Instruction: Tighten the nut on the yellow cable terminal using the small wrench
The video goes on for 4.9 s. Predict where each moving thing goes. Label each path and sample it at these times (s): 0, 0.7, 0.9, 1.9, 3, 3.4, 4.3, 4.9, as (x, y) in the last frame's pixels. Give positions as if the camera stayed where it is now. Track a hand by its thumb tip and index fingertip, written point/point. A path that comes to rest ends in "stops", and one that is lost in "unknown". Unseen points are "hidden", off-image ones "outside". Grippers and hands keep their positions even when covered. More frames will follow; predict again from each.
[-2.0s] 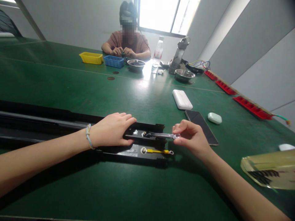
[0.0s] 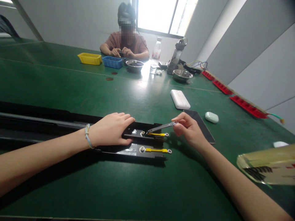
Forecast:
small silver wrench: (160, 127) (160, 131) (160, 135) (160, 127) (161, 128) (161, 132) (162, 131) (161, 126)
right hand: (173, 125)/(174, 123) (169, 134)/(175, 130) (166, 139)/(174, 138) (173, 123)/(172, 121) (172, 126)/(174, 125) (169, 136)/(174, 132) (169, 133)/(175, 131) (173, 122)/(172, 122)

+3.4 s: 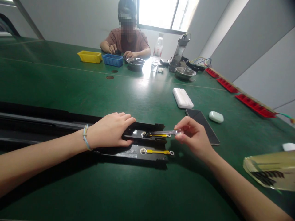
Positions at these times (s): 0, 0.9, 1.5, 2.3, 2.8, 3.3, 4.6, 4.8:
small silver wrench: (163, 133) (163, 131) (162, 126) (163, 129) (164, 130) (163, 135) (163, 136) (163, 128)
right hand: (171, 137)/(177, 132) (171, 133)/(178, 131) (175, 122)/(174, 121) (174, 128)/(178, 128) (175, 129)/(180, 128) (171, 139)/(181, 138) (171, 140)/(179, 137) (175, 127)/(177, 125)

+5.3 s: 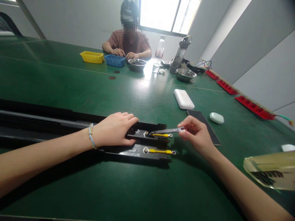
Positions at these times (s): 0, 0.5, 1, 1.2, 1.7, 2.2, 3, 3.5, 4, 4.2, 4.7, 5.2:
right hand: (175, 133)/(180, 130) (176, 126)/(178, 125) (177, 131)/(182, 130) (175, 141)/(184, 136) (177, 125)/(179, 125) (176, 135)/(183, 132) (177, 124)/(178, 124) (172, 143)/(182, 140) (175, 124)/(176, 123) (176, 126)/(178, 125) (172, 135)/(181, 134) (176, 124)/(177, 123)

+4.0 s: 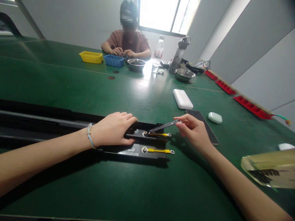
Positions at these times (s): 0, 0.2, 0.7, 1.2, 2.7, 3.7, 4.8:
small silver wrench: (163, 126) (164, 128) (164, 132) (163, 126) (164, 128) stops
right hand: (174, 123)/(175, 122) (174, 126)/(177, 125) (171, 135)/(180, 133) (175, 123)/(176, 122) (174, 127)/(178, 126) (174, 125)/(176, 125) (174, 128)/(177, 127)

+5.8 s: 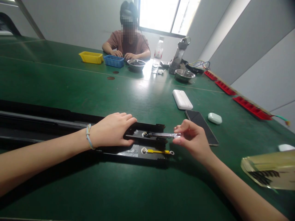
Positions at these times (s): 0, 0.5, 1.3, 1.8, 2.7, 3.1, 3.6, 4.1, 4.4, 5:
small silver wrench: (163, 135) (163, 127) (163, 134) (163, 128) (163, 126) (164, 129) (163, 135) (163, 129) (162, 126) (163, 127)
right hand: (170, 139)/(179, 137) (174, 123)/(176, 124) (171, 137)/(179, 134) (174, 126)/(177, 126) (176, 123)/(174, 117) (174, 130)/(173, 125) (173, 141)/(177, 136) (174, 128)/(174, 126) (175, 122)/(172, 121) (175, 125)/(172, 121)

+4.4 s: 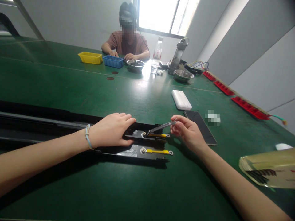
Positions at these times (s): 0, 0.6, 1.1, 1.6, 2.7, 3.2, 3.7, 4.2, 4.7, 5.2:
small silver wrench: (161, 126) (162, 127) (162, 133) (162, 126) (163, 130) (162, 126) (163, 130) (163, 132) (162, 126) (163, 133)
right hand: (174, 122)/(171, 121) (174, 125)/(171, 121) (171, 138)/(174, 132) (173, 123)/(171, 121) (171, 132)/(176, 129) (173, 123)/(170, 121) (173, 133)/(177, 129) (171, 135)/(177, 132) (174, 124)/(172, 122) (171, 137)/(178, 134)

